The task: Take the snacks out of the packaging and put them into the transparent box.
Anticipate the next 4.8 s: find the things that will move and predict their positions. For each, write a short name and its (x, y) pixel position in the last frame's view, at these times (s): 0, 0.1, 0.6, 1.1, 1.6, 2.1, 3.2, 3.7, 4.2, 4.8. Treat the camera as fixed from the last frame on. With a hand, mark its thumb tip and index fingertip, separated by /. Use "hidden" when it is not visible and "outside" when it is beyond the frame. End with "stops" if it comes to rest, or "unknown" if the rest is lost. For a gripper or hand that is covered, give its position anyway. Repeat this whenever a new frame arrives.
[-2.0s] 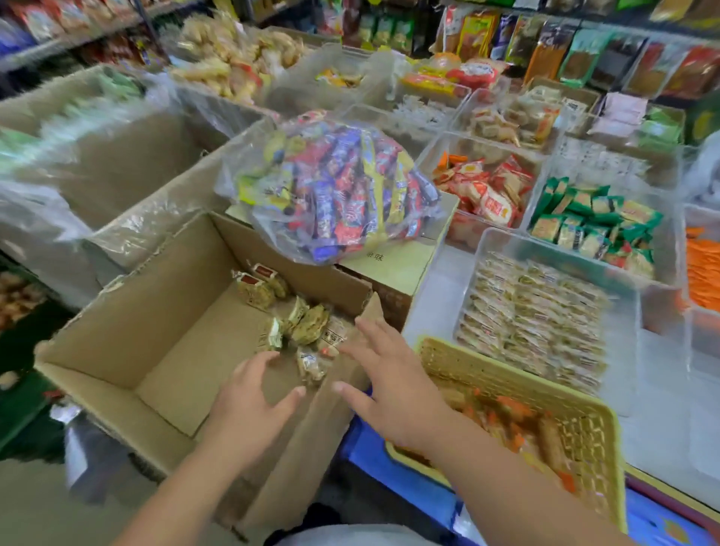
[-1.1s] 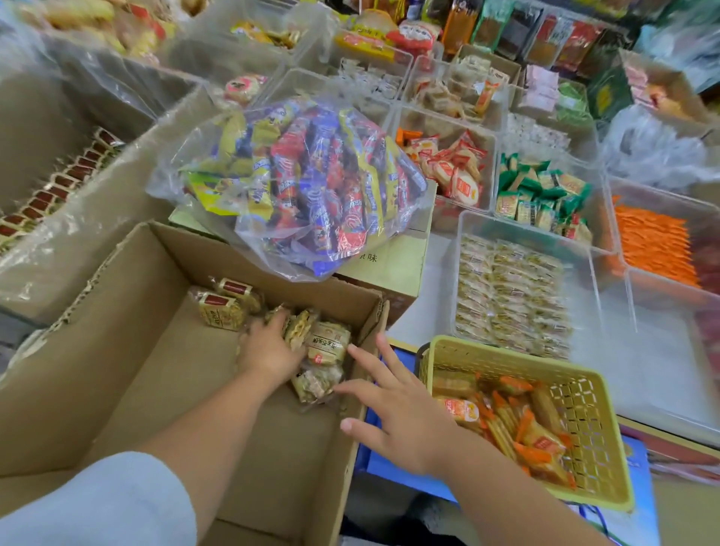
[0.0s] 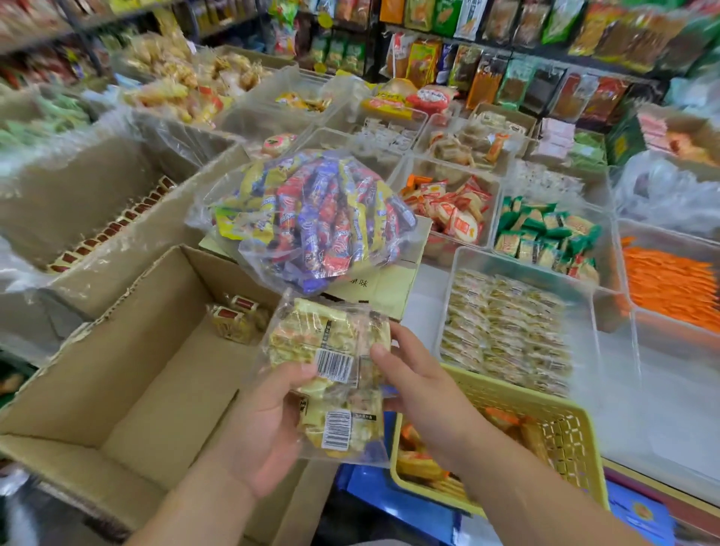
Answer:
pale yellow cracker packet: (366, 343) (396, 350) (491, 376) (509, 384) (501, 325) (469, 348) (518, 352) stops
pale yellow cracker packet: (321, 343) (348, 353) (435, 389) (471, 375) (444, 361) (433, 369) (468, 365) (438, 359) (421, 370) (483, 331)
pale yellow cracker packet: (341, 426) (367, 437) (454, 454) (480, 439) (456, 419) (452, 427) (474, 436) (445, 437) (432, 435) (431, 409)
left hand: (319, 371)/(338, 340) (359, 383)/(372, 357) (440, 391)/(445, 386) (472, 363)/(472, 363) (435, 354)/(441, 350) (427, 362)/(437, 361) (456, 341)/(464, 356) (451, 411)/(446, 374) (436, 414)/(408, 355) (428, 370)/(422, 337)
right hand: (368, 344)/(364, 324) (390, 356)/(382, 344) (520, 415)/(522, 393) (523, 407)/(531, 365) (502, 334)/(509, 323) (460, 360)/(465, 338) (483, 383)/(469, 353) (463, 370)/(461, 352) (439, 374)/(398, 342) (500, 306)/(496, 324)

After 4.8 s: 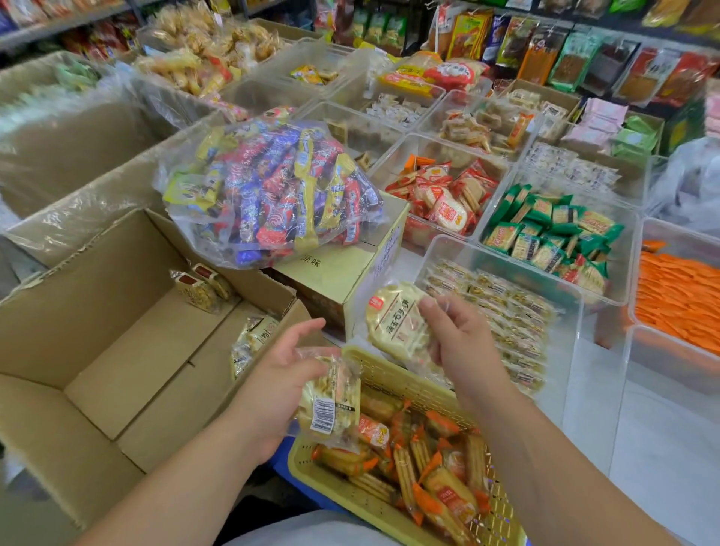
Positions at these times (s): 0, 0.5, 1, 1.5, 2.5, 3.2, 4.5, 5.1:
pale yellow cracker packet: (399, 323) (395, 360) (451, 320) (414, 339) hidden hidden hidden hidden
pale yellow cracker packet: (328, 400) (356, 423) (351, 401) (326, 381) (394, 355) (395, 382) hidden hidden
pale yellow cracker packet: (259, 334) (259, 334) (259, 334) (259, 334) (259, 334) (259, 334) (259, 334) (282, 342)
pale yellow cracker packet: hidden hidden hidden hidden hidden hidden (218, 355) (246, 364)
left hand: (331, 358)/(330, 321) (385, 368)/(378, 352) (352, 382)/(347, 325) (297, 364)/(301, 327) (353, 343)/(370, 352) (364, 342)/(381, 357) (223, 323)/(213, 317) (275, 329)/(255, 342)
right hand: (424, 298)/(419, 318) (414, 347)/(430, 332) (434, 323)/(446, 320) (413, 344)/(416, 324) (417, 353)/(404, 351) (419, 397)/(411, 368) (256, 353)/(258, 329) (256, 357)/(254, 341)

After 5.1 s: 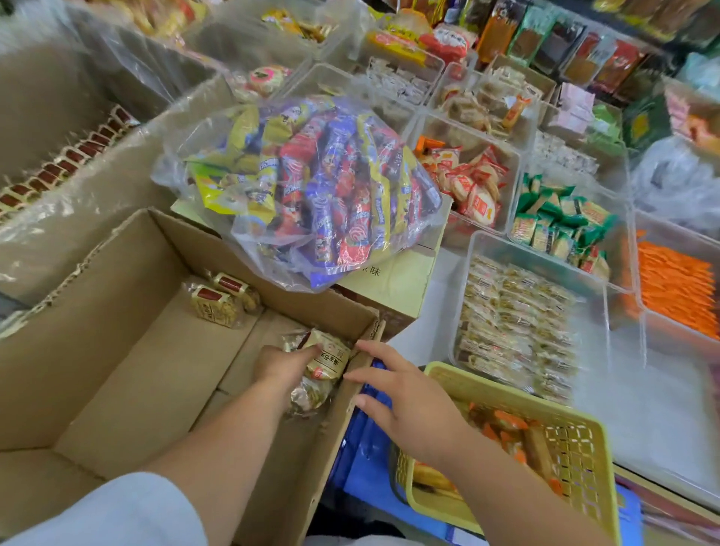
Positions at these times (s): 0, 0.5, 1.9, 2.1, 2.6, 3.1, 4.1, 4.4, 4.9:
pale yellow cracker packet: (326, 355) (324, 358) (618, 382) (659, 372) (551, 328) (585, 346) (585, 346) (585, 346) hidden
pale yellow cracker packet: (308, 391) (303, 392) (550, 407) (534, 395) (490, 375) (500, 384) (554, 399) (552, 391) (552, 335)
pale yellow cracker packet: hidden hidden (529, 437) (512, 414) (470, 390) (483, 401) (509, 418) (511, 387) (500, 369)
left hand: (325, 344)/(291, 357) (327, 355)/(289, 347) (541, 422)/(512, 370) (503, 396)/(490, 364) (461, 381)/(447, 356) (464, 378)/(468, 369) (526, 397)/(508, 375) (548, 388)/(514, 368) (496, 365)/(496, 345)
right hand: (355, 395)/(342, 374) (353, 396)/(339, 374) (543, 390)/(538, 336) (584, 364)/(570, 331) (503, 315)/(494, 307) (512, 334)/(505, 295) (572, 380)/(557, 368) (546, 443)/(533, 364) (563, 352)/(549, 326)

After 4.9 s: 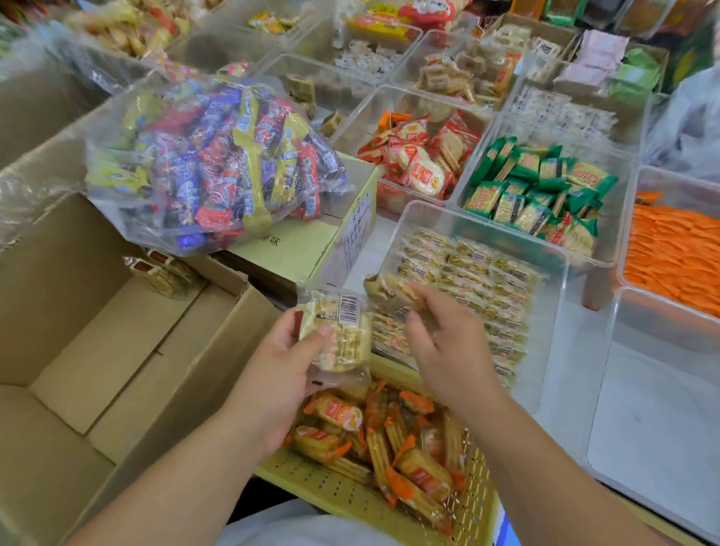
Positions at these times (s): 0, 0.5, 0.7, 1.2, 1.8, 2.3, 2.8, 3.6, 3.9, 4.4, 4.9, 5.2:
pale yellow cracker packet: (394, 295) (400, 277) (399, 276) (411, 278) (411, 278) hidden hidden hidden hidden hidden hidden hidden
pale yellow cracker packet: (336, 331) (314, 322) (311, 322) (365, 326) (398, 334) (421, 292) (410, 257) hidden hidden hidden hidden hidden
pale yellow cracker packet: (155, 276) (155, 276) (155, 276) (155, 276) (155, 276) (155, 276) (155, 276) (155, 276) (155, 276) (139, 267) (161, 280) (120, 298)
pale yellow cracker packet: (173, 266) (173, 266) (173, 266) (173, 266) (173, 266) (173, 266) (173, 266) (173, 266) (173, 266) (169, 262) (176, 286) (136, 285)
left hand: (329, 325)/(336, 306) (295, 315)/(293, 303) (290, 314)/(286, 294) (343, 356)/(364, 310) (370, 322)/(372, 299) (366, 273)/(370, 275) (388, 337)/(351, 288) (296, 338)/(291, 306) (168, 317)/(152, 296) (178, 257)/(147, 248) (174, 285)/(156, 264) (131, 307)/(113, 266)
right hand: (408, 314)/(396, 286) (412, 279)/(402, 273) (405, 282)/(402, 267) (378, 329)/(381, 294) (400, 387)/(423, 303) (444, 313)/(440, 282) (412, 259)/(423, 258) (328, 276)/(341, 252) (176, 359)/(201, 338) (180, 355)/(198, 342) (175, 353)/(195, 341) (172, 354)/(185, 297)

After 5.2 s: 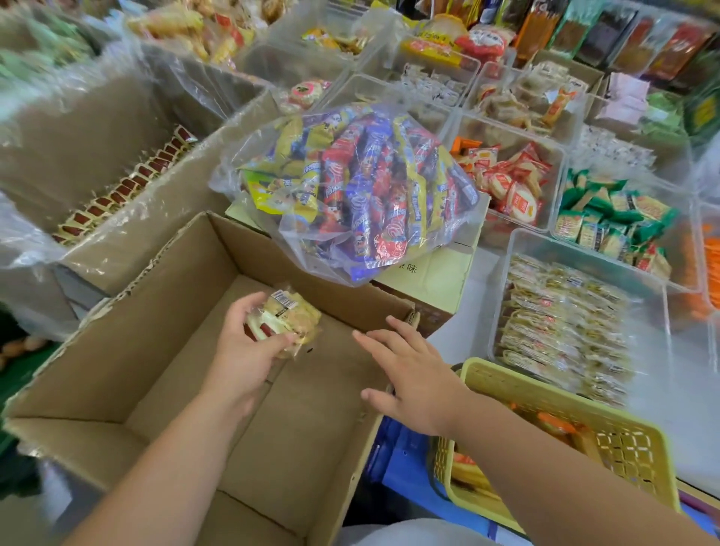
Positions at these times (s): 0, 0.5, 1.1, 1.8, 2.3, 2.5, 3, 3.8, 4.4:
pale yellow cracker packet: (273, 329) (413, 404) (597, 405) (606, 359) (559, 265) (533, 273) (540, 281) stops
pale yellow cracker packet: (292, 315) (416, 377) (573, 455) (597, 414) (531, 362) (524, 361) (523, 354) (638, 398) (604, 369)
left hand: (293, 338)/(271, 295) (420, 389)/(409, 346) (573, 399)/(591, 391) (618, 367)/(591, 366) (536, 337)/(518, 330) (526, 337)/(512, 332) (501, 326)/(505, 325) (645, 395)/(608, 381) (606, 372)/(567, 370)
right hand: (360, 389)/(355, 328) (443, 429)/(426, 365) (620, 378)/(593, 387) (606, 379)/(595, 338) (558, 271)/(550, 259) (538, 280)/(527, 270) (598, 310)/(568, 277) (661, 384)/(629, 370) (640, 384)/(638, 345)

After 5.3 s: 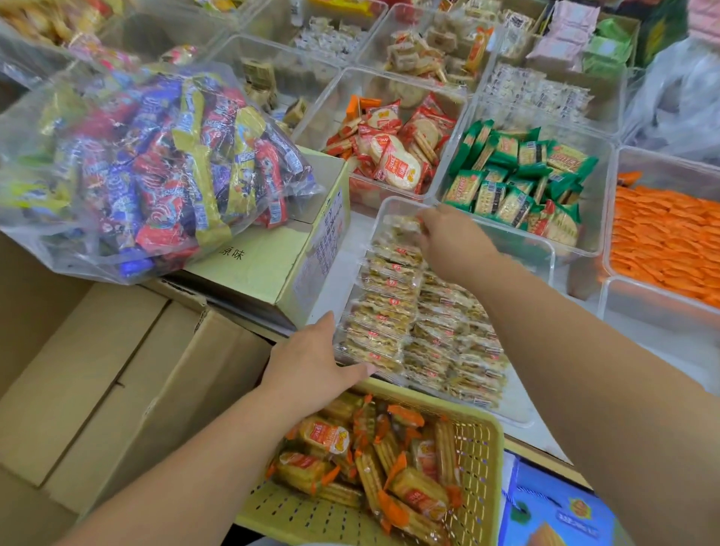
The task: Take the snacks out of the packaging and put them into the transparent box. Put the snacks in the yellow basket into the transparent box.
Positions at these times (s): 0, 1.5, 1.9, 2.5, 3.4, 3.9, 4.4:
orange-ended biscuit packets: (324, 435) (324, 435) (324, 435) (324, 435) (338, 453) (299, 470) outside
orange-ended biscuit packets: (417, 491) (417, 491) (417, 491) (417, 491) (389, 476) (377, 520) outside
left hand: (378, 361)/(330, 306) (364, 359)/(327, 294) (358, 356)/(320, 294) (344, 356)/(320, 308) (323, 494)/(325, 443) (299, 478)/(319, 465) outside
right hand: (416, 234)/(423, 236) (413, 244)/(426, 239) (421, 278)/(419, 291) (419, 324)/(427, 305) (390, 516)/(404, 424) (377, 501)/(376, 477) outside

